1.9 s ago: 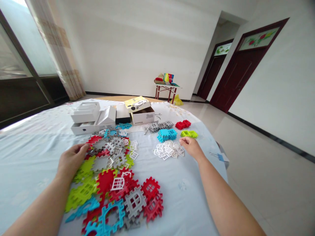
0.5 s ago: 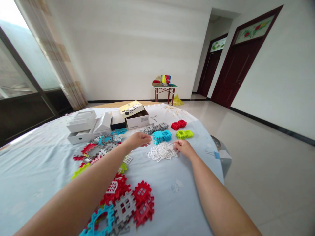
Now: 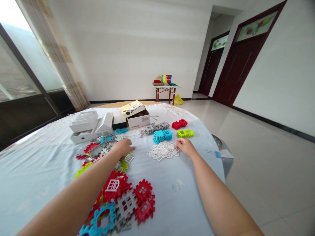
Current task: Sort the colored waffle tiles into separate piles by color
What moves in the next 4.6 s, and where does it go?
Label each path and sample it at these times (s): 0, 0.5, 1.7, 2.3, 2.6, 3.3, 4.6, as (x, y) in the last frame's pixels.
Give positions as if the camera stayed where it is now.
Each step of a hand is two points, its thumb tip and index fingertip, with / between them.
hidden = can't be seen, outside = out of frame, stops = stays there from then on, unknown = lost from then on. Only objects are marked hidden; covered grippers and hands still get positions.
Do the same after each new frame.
white arched window insert: (113, 186) (113, 186) (113, 186) (113, 186) (113, 186) (113, 186) (117, 168)
white square window insert: (129, 158) (129, 158) (129, 158) (129, 158) (129, 158) (144, 152) hidden
small white window insert: (119, 137) hidden (129, 143) (152, 138) hidden hidden hidden
left hand: (135, 148)/(131, 148) (131, 144)/(129, 149) (131, 146)/(132, 144) (152, 140)/(150, 138) (134, 156)/(135, 152) (145, 154)/(142, 154) (118, 171)/(117, 170)

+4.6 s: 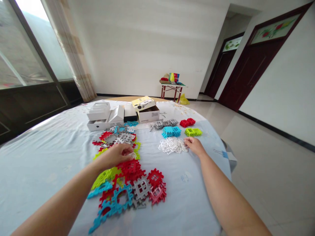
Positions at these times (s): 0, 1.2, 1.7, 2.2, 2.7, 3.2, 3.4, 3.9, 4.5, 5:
gray waffle tile: hidden (125, 140) (125, 140) (125, 140) (141, 142) (167, 122) (170, 120) (167, 123) hidden hidden
left hand: (134, 157)/(132, 156) (103, 136)/(104, 137) (120, 141)/(120, 139) (131, 139)/(133, 138) (101, 136)/(100, 135) (97, 137)/(98, 137) (94, 137)/(96, 137) (96, 137)/(98, 137) stops
right hand: (186, 141)/(184, 141) (172, 143)/(171, 140) (163, 148)/(160, 147) (162, 149)/(159, 148) (143, 147)/(143, 138) (167, 126)/(165, 118) (172, 122)/(170, 116) (172, 121)/(167, 117) (160, 124)/(157, 123) (142, 144)/(140, 141)

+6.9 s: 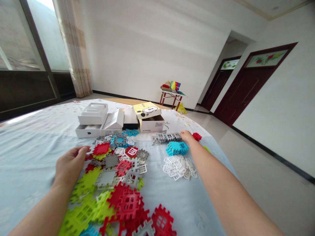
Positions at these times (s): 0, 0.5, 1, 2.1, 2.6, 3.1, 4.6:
gray window waffle tile: (137, 165) (137, 165) (139, 165) (154, 146) (183, 134) hidden (177, 137)
gray waffle tile: (143, 155) (143, 155) (143, 155) (143, 155) (143, 155) (143, 155) (150, 149)
right hand: (180, 135)/(179, 136) (162, 137)/(159, 134) (141, 171)/(133, 161) (158, 144)/(157, 137) (184, 130)/(183, 127) unknown

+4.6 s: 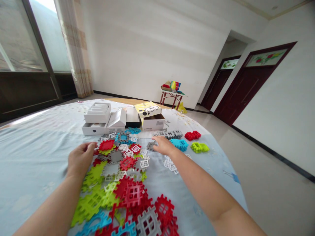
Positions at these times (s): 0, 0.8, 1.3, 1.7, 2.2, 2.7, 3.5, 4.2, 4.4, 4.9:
gray waffle tile: (152, 146) (151, 148) (171, 133) hidden hidden hidden hidden hidden hidden hidden
small white window insert: (144, 152) (144, 152) (144, 152) (144, 152) (146, 157) (170, 154) hidden hidden hidden hidden
left hand: (96, 145)/(96, 145) (96, 145)/(97, 145) (96, 145)/(96, 145) (97, 145)/(97, 145) (96, 145)/(98, 145) (96, 145)/(97, 144) (144, 155)/(142, 153) (148, 149)/(144, 154) (163, 146)/(160, 149) (145, 143)/(143, 144)
right hand: (154, 147)/(151, 139) (152, 153)/(152, 144) (169, 133)/(174, 129) (156, 142)/(155, 138) (147, 163)/(144, 160) (172, 151)/(168, 149) (198, 149)/(194, 147) (197, 150)/(193, 148) stops

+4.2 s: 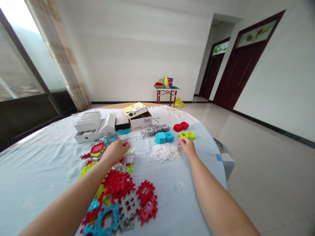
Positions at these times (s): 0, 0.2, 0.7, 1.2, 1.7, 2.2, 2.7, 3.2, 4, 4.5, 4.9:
gray waffle tile: (129, 159) (129, 159) (129, 159) (129, 159) (129, 159) (129, 159) (131, 156) (136, 148) (146, 128) (148, 129) (148, 131)
left hand: (130, 146)/(129, 151) (144, 141)/(144, 144) (128, 141)/(129, 142) (134, 150)/(132, 149) (132, 140)/(131, 143) (138, 151)/(137, 148) (134, 161)/(135, 154) (139, 148)/(138, 142) (144, 131)/(144, 124) (148, 129)/(148, 123) (120, 135)/(120, 134)

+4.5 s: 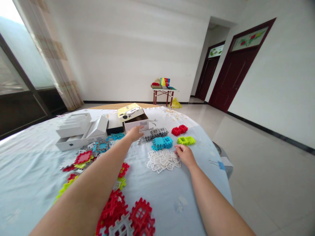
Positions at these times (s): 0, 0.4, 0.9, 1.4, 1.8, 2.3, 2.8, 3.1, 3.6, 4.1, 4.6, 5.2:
red waffle tile: hidden (116, 157) (116, 157) (116, 157) (118, 159) (124, 152) (168, 128) (179, 127) (176, 131) stops
left hand: (144, 133)/(144, 127) (111, 142)/(112, 140) (119, 161)/(119, 160) (118, 149)/(116, 154) (117, 159)/(121, 150) (124, 157)/(125, 144) (171, 132)/(166, 125) (181, 129)/(175, 124) (173, 118)/(168, 117) (85, 146)/(84, 143) (96, 155)/(98, 151) (124, 134)/(123, 134)
right hand: (177, 148)/(174, 147) (177, 149)/(175, 147) (177, 149)/(175, 148) (177, 149)/(175, 148) (177, 149)/(174, 147) (177, 148)/(174, 147) (187, 143)/(184, 143) (186, 142)/(183, 142) (185, 142)/(182, 142) (183, 144)/(181, 144) stops

